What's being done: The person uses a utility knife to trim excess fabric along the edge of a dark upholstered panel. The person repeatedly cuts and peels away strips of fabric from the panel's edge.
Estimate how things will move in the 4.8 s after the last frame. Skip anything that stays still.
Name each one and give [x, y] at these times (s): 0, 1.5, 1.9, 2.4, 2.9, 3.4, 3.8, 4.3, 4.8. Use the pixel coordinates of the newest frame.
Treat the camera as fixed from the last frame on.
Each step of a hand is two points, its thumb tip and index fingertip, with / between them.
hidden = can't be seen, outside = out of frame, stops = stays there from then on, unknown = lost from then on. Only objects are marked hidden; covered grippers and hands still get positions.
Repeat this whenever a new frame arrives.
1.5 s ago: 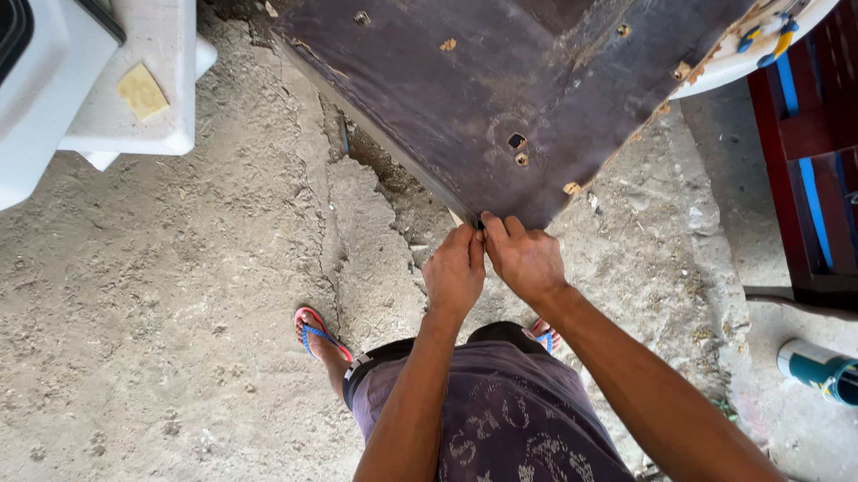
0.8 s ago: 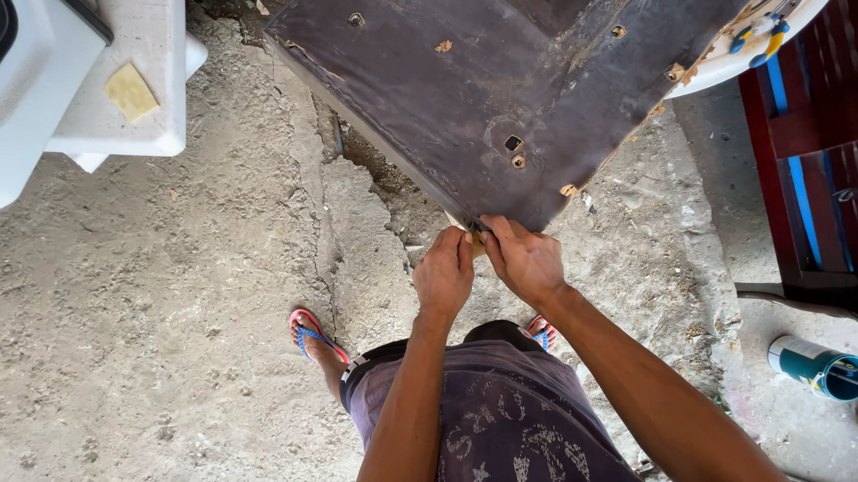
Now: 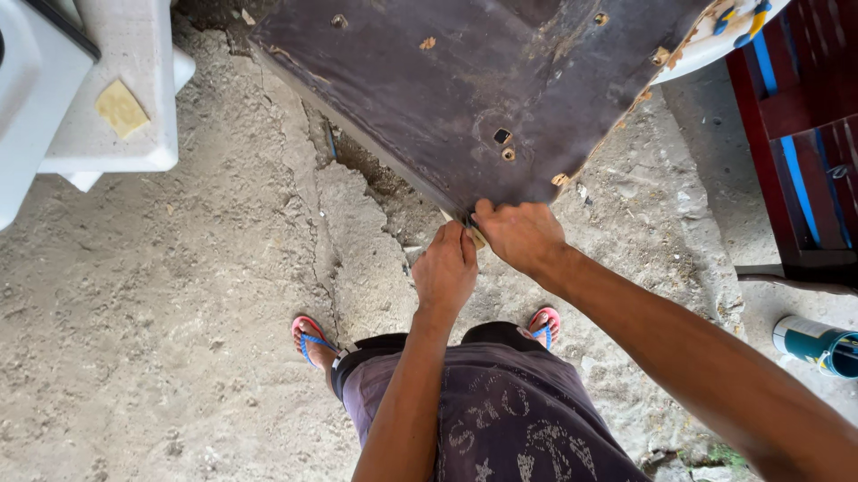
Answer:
right hand: [478, 223]/[495, 219] [491, 235]/[500, 236] [491, 235]/[497, 233] [501, 236]/[508, 232] [480, 226]/[500, 227] [474, 224]/[493, 227] [490, 218]/[509, 218] [476, 226]/[496, 220] [473, 223]/[489, 220]

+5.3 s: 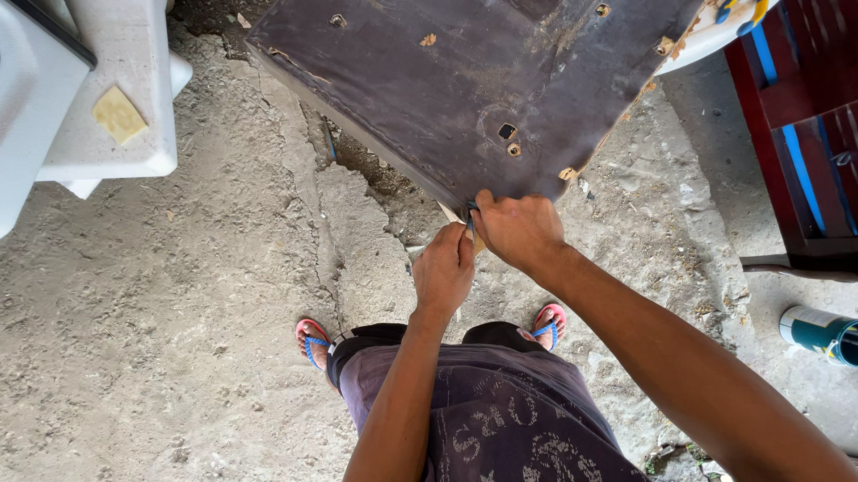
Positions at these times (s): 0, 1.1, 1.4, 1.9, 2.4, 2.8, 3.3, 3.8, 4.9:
right hand: [474, 214]/[494, 216] [492, 228]/[489, 207] [487, 222]/[486, 204] [478, 227]/[474, 203] [480, 227]/[471, 199] [495, 227]/[482, 203] [484, 226]/[485, 210] stops

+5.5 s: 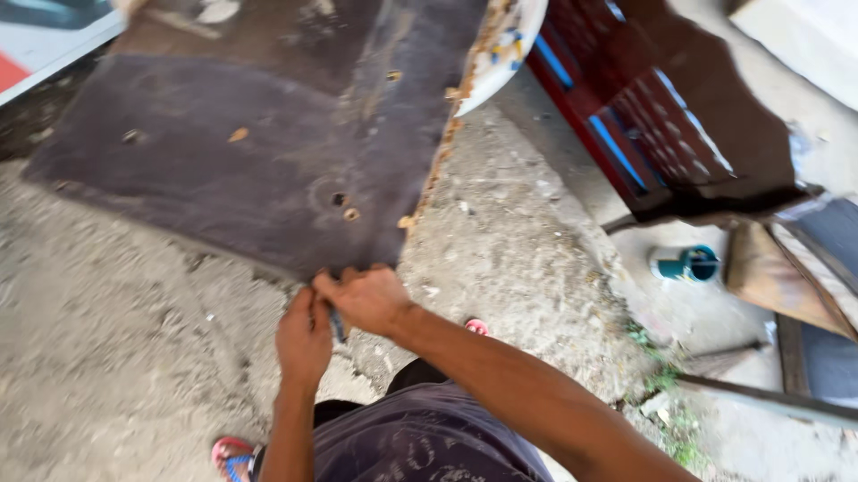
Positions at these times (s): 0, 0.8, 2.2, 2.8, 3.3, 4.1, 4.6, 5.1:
small dark thread snips: hidden hidden [338, 272] [336, 285] [322, 283] stops
dark fabric strip with tan backing: [337, 323] [347, 316] [345, 306] [348, 306] [346, 310] [345, 311] [343, 313] [337, 314]
right hand: [334, 296]/[331, 282] [339, 290]/[334, 279] [345, 284]/[334, 252] [347, 298]/[333, 264] [338, 293]/[323, 268] [337, 294]/[322, 271] [327, 291]/[314, 269] [327, 294]/[309, 263]

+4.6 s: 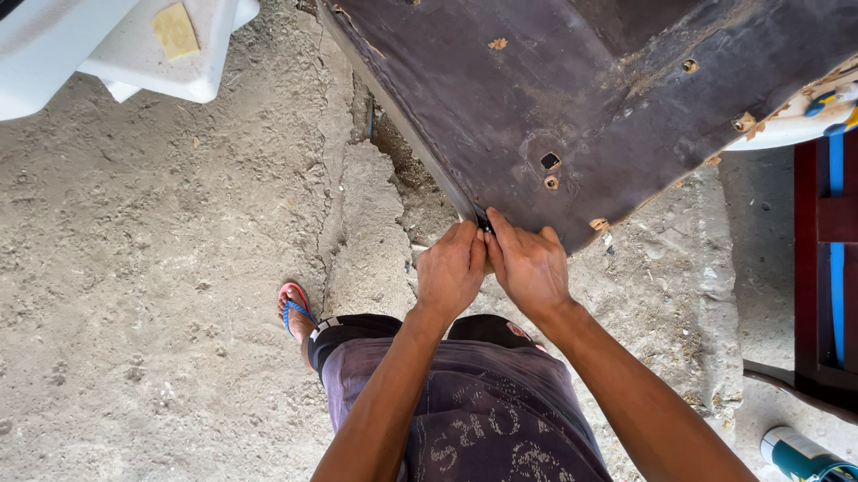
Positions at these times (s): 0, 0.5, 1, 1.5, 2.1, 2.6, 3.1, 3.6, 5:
small dark thread snips: [484, 221] [488, 222] [478, 215] [501, 215] [497, 234] [495, 231] [493, 231] [486, 222] [483, 220]
left hand: [480, 235]/[474, 244] [471, 232]/[467, 244] [474, 233]/[468, 242] [475, 234]/[469, 240] [478, 218]/[472, 226] stops
right hand: [488, 233]/[491, 207] [487, 236]/[492, 199] [482, 229]/[485, 200] [505, 231]/[508, 203] [506, 254]/[507, 220] [503, 251]/[504, 219] [501, 249]/[503, 219] [496, 242]/[498, 211] [491, 242]/[493, 214]

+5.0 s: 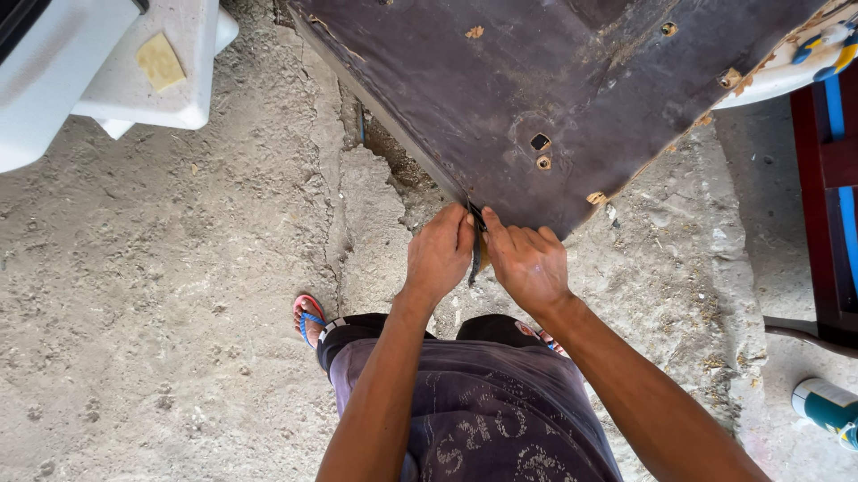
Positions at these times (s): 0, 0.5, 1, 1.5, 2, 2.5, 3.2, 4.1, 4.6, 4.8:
small dark thread snips: [477, 217] [528, 217] [516, 236] [486, 219] [475, 211] [475, 207] [474, 213] [480, 209] [478, 206] [484, 210]
left hand: [468, 217]/[463, 227] [466, 222]/[461, 227] [477, 210]/[475, 209] [469, 215]/[465, 217] [468, 214]/[461, 224] stops
right hand: [488, 237]/[487, 209] [521, 232]/[529, 210] [529, 231]/[501, 237] [501, 216]/[490, 239] [485, 209]/[475, 233] [488, 210]/[477, 230] [483, 206]/[477, 226] [486, 200]/[475, 219] [482, 192]/[472, 216] [489, 198]/[475, 221]

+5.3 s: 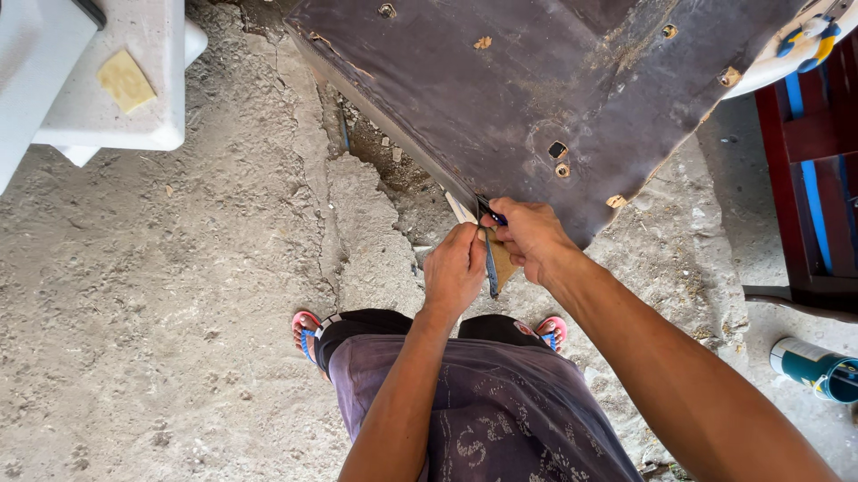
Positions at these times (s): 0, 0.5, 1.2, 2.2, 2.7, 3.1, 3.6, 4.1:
small dark thread snips: [492, 213] [499, 230] [496, 223] [577, 250] [584, 239] [589, 228] [509, 202] [502, 212]
dark fabric strip with tan backing: [496, 264] [495, 265] [493, 263] [513, 265] [515, 257] [497, 260] [502, 264] [496, 259]
left hand: [480, 233]/[478, 238] [477, 236]/[474, 239] [479, 235]/[475, 237] [499, 225]/[479, 235] [496, 208]/[485, 215] [470, 209]/[458, 216] [477, 219]/[472, 226] [479, 211]/[473, 217]
right hand: [497, 201]/[489, 221] [508, 216]/[496, 238] [504, 213]/[493, 230] [590, 242]/[560, 249] [680, 265]/[661, 259] [584, 239]/[584, 202] [506, 207]/[498, 182] [496, 212]/[495, 186]

